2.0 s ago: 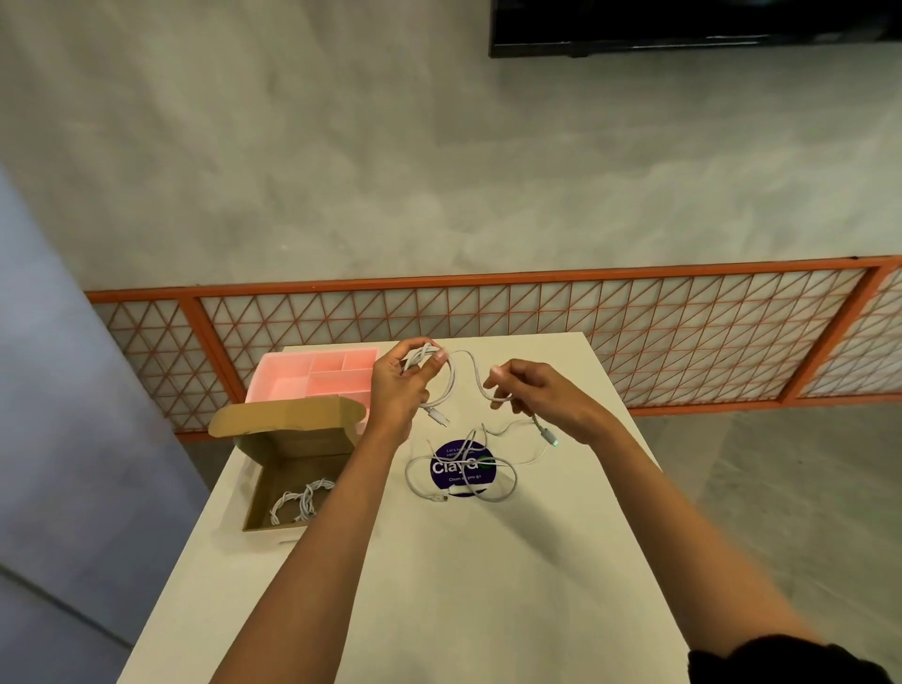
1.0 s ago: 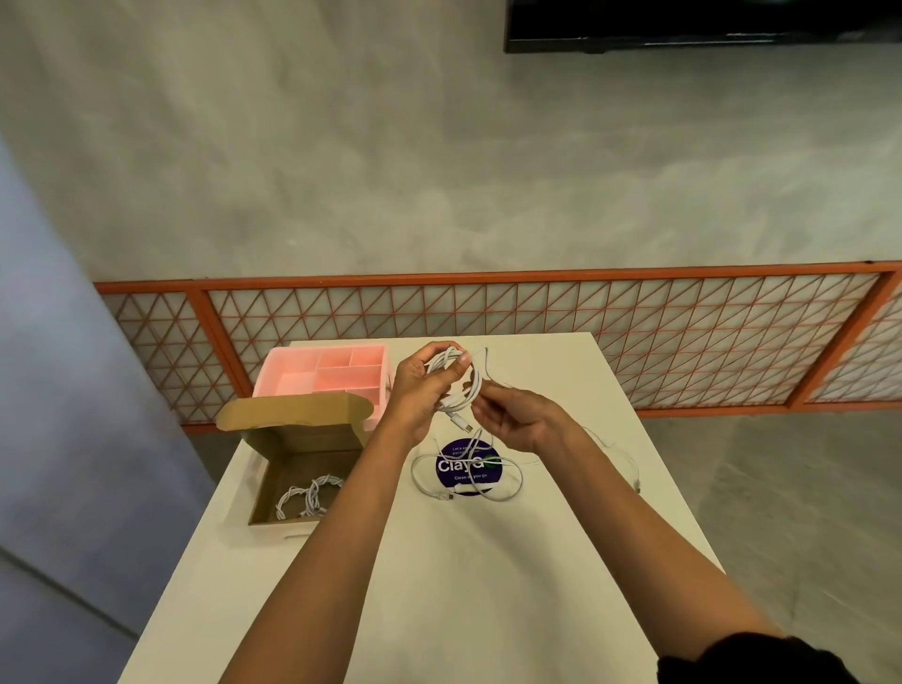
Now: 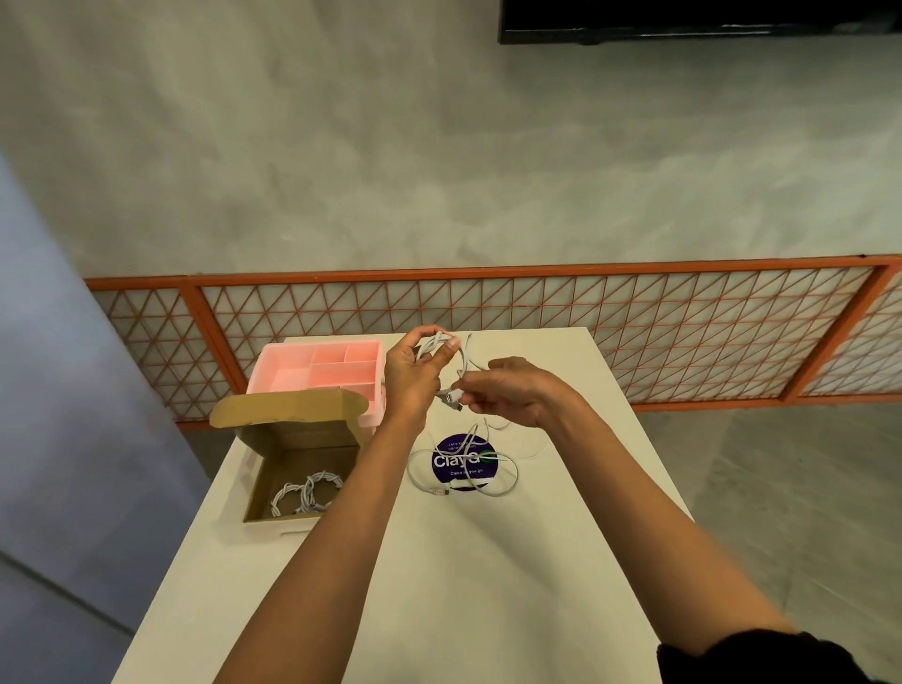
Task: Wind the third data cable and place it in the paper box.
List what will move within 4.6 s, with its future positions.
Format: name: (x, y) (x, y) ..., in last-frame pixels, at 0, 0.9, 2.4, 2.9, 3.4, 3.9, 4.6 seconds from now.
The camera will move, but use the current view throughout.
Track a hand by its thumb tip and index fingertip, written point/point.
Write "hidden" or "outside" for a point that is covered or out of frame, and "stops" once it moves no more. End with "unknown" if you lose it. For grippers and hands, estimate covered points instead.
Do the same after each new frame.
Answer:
white coiled data cable: (447, 364) (420, 384) (431, 390) (443, 382) (448, 381) (449, 384) (443, 377)
left hand: (454, 340)/(446, 334) (423, 363)/(415, 359) (446, 391)/(447, 367) (463, 376)/(455, 358) (467, 373)/(462, 354) (465, 380)/(466, 359) (464, 363)/(454, 350)
right hand: (454, 389)/(465, 372) (496, 389)/(468, 374) (563, 400)/(535, 388) (518, 418)/(510, 416) (490, 374)/(486, 367) (472, 385)/(472, 381) (454, 395)/(451, 386)

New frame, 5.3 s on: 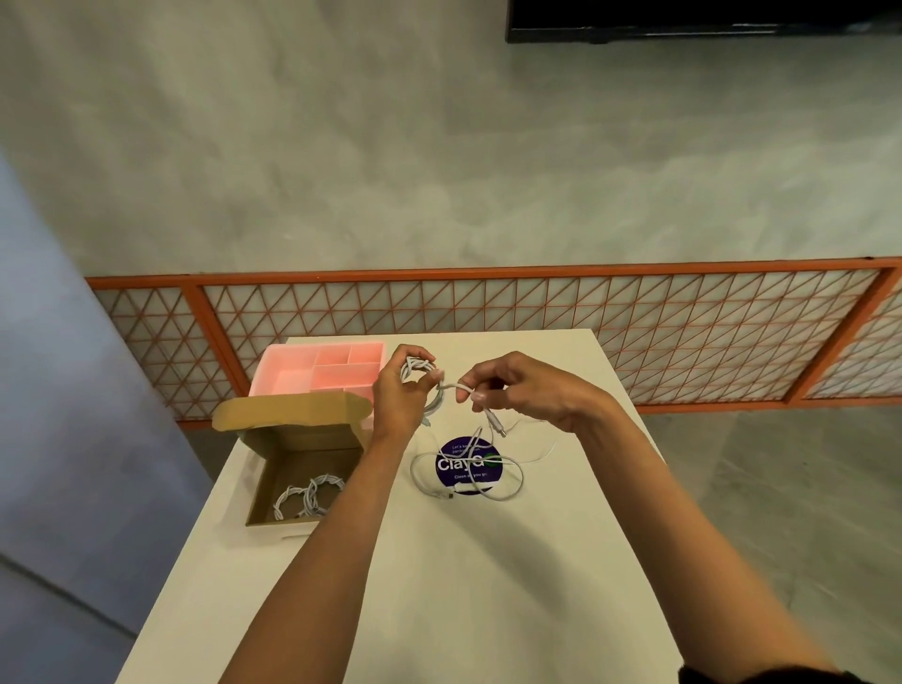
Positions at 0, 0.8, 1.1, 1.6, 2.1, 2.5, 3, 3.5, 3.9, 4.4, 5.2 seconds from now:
white coiled data cable: (428, 382) (456, 394) (457, 399) (463, 389) (454, 385) (455, 383) (441, 384) (434, 383) (447, 385) stops
left hand: (439, 373)/(432, 361) (454, 379)/(445, 371) (475, 393)/(476, 379) (480, 373)/(480, 367) (469, 369)/(468, 362) (469, 366)/(466, 359) (458, 364)/(449, 359) (442, 361)/(435, 359) (465, 379)/(456, 368) (474, 372)/(453, 356) (481, 373)/(461, 352)
right hand: (475, 398)/(457, 402) (530, 373)/(519, 371) (534, 360)/(526, 369) (527, 370)/(511, 376) (479, 384)/(473, 380) (461, 392)/(459, 378) (472, 388)/(459, 393) (481, 395)/(464, 397) (520, 387)/(498, 396) (496, 387)/(490, 391) (476, 399)/(476, 391)

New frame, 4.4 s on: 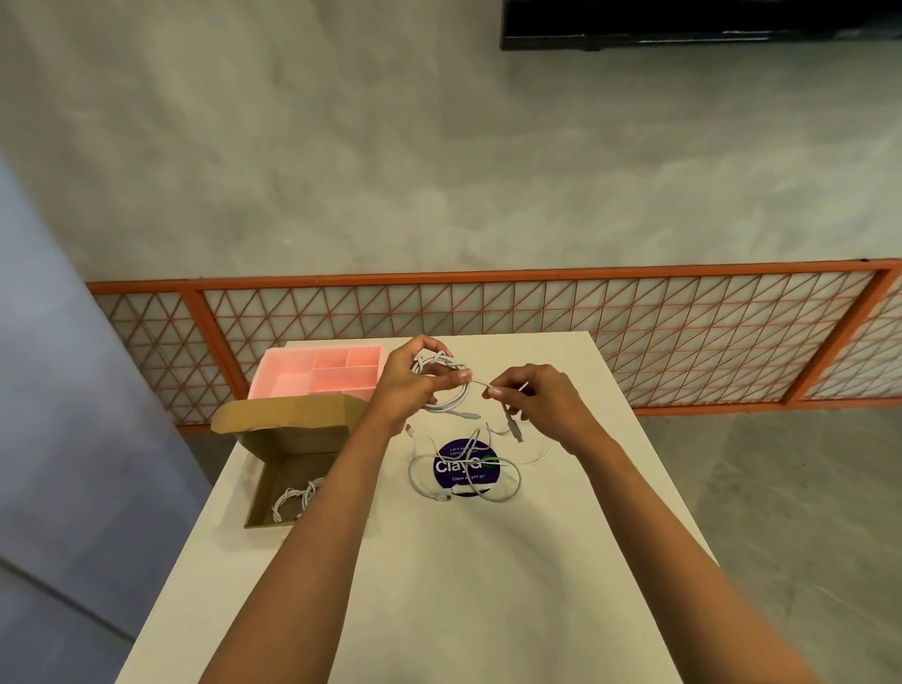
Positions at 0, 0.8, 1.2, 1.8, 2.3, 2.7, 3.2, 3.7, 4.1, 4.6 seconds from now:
white coiled data cable: (444, 382) (447, 381) (452, 383) (462, 376) (469, 374) (469, 378) (468, 380) (463, 372) (464, 371) (464, 390)
left hand: (470, 374)/(449, 357) (476, 374)/(457, 354) (473, 365)/(463, 361) (463, 370)/(451, 390) (463, 364)/(457, 367) (461, 367)/(459, 366) (457, 375)/(467, 378) (452, 362)/(454, 359) (456, 365)/(457, 366) (462, 411)/(464, 397)
right hand: (491, 388)/(486, 393) (472, 400)/(472, 392) (467, 392)/(472, 393) (478, 378)/(486, 379) (480, 386)/(478, 383) (476, 394)/(475, 384) (477, 398)/(468, 381) (467, 393)/(481, 379) (473, 387)/(487, 370) (472, 405)/(483, 392)

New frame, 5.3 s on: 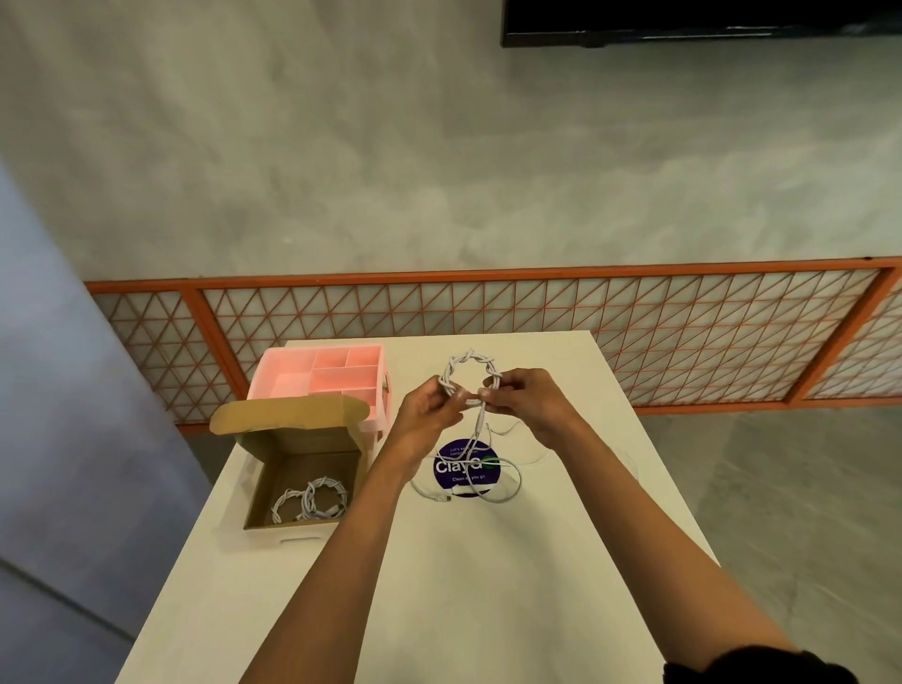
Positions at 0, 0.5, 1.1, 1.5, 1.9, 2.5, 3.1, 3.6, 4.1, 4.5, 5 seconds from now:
white coiled data cable: (469, 379) (465, 378) (463, 370) (471, 366) (465, 373) (460, 385) (465, 375) (470, 392) (471, 392) (453, 440) (343, 488)
left hand: (464, 395)/(468, 393) (455, 378)/(457, 381) (449, 368)/(449, 372) (455, 366)/(452, 368) (452, 375)/(450, 376) (452, 388)/(447, 394) (449, 372)/(458, 375) (461, 382)/(474, 383) (446, 389)/(462, 389) (441, 440)/(428, 428) (328, 519)/(321, 478)
right hand: (481, 396)/(484, 390) (476, 401)/(484, 385) (468, 377)/(483, 380) (474, 373)/(486, 375) (468, 386)/(471, 393) (468, 403)/(467, 385) (486, 379)/(469, 374) (486, 401)/(477, 381) (501, 398)/(493, 384) (483, 445)/(472, 437) (359, 510)/(366, 485)

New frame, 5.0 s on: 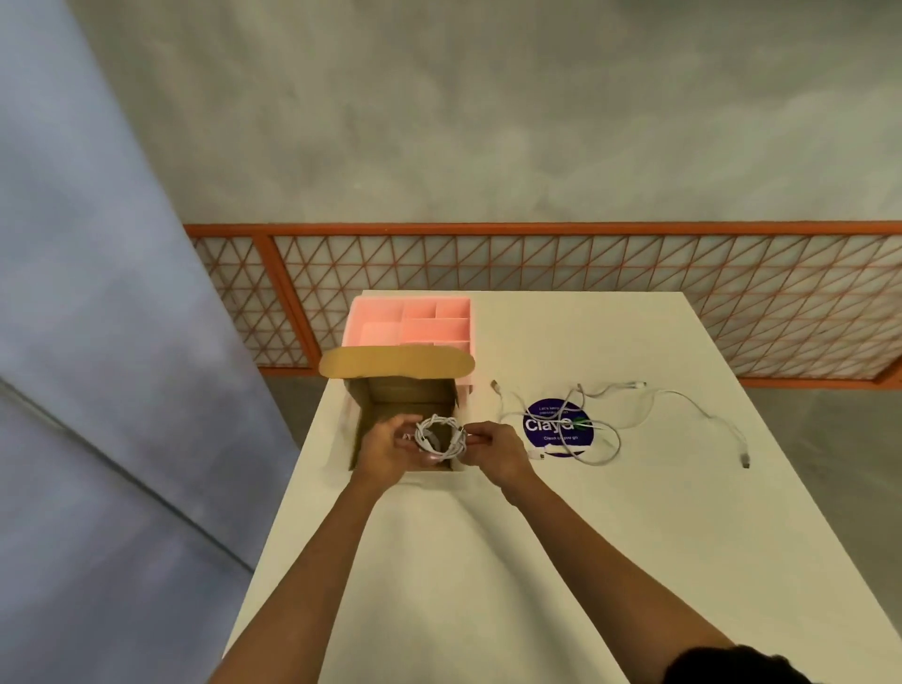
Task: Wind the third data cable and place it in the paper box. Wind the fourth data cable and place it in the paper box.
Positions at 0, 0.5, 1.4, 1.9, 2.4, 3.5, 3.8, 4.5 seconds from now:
white coiled data cable: (440, 437) (404, 424) stops
white data cable: (631, 422) (631, 422) (631, 422) (631, 422) (637, 410) (598, 366) (586, 397) (622, 353)
left hand: (433, 466)/(422, 426) (389, 426)/(388, 424) (452, 430)/(452, 422) (520, 424)/(512, 410) (554, 371)/(566, 367) (581, 318)/(608, 315) (562, 328)/(591, 335) (604, 348)/(635, 374)
right hand: (462, 460)/(465, 436) (425, 429)/(420, 411) (499, 442)/(474, 435) (582, 429)/(568, 432) (584, 378)/(580, 352) (607, 376)/(590, 394) (608, 405)/(608, 434) (631, 326)/(633, 349)

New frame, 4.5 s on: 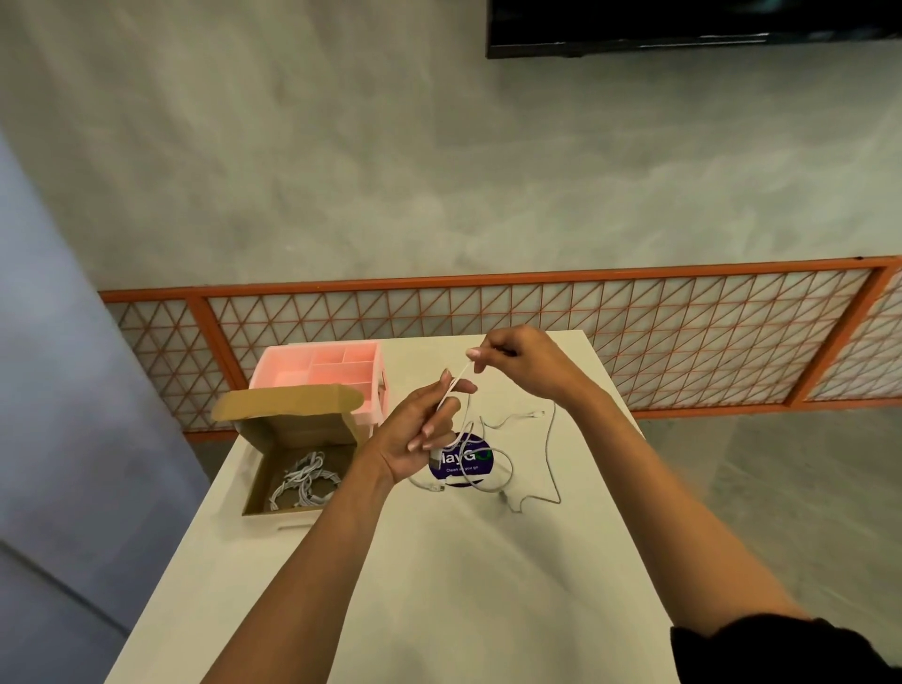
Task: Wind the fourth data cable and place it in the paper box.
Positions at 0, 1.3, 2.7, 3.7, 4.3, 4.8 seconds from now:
white data cable: (471, 375) (450, 397) (472, 375) (470, 362) (453, 389) (472, 378)
left hand: (448, 370)/(474, 391) (426, 338)/(448, 331) (449, 344)/(446, 369) (452, 335)/(478, 328) (455, 351)/(470, 346) (471, 359)/(504, 371)
right hand: (466, 349)/(475, 370) (457, 404)/(460, 432) (480, 333)/(487, 367) (499, 352)/(488, 374) (452, 404)/(468, 433) (479, 335)/(487, 339)

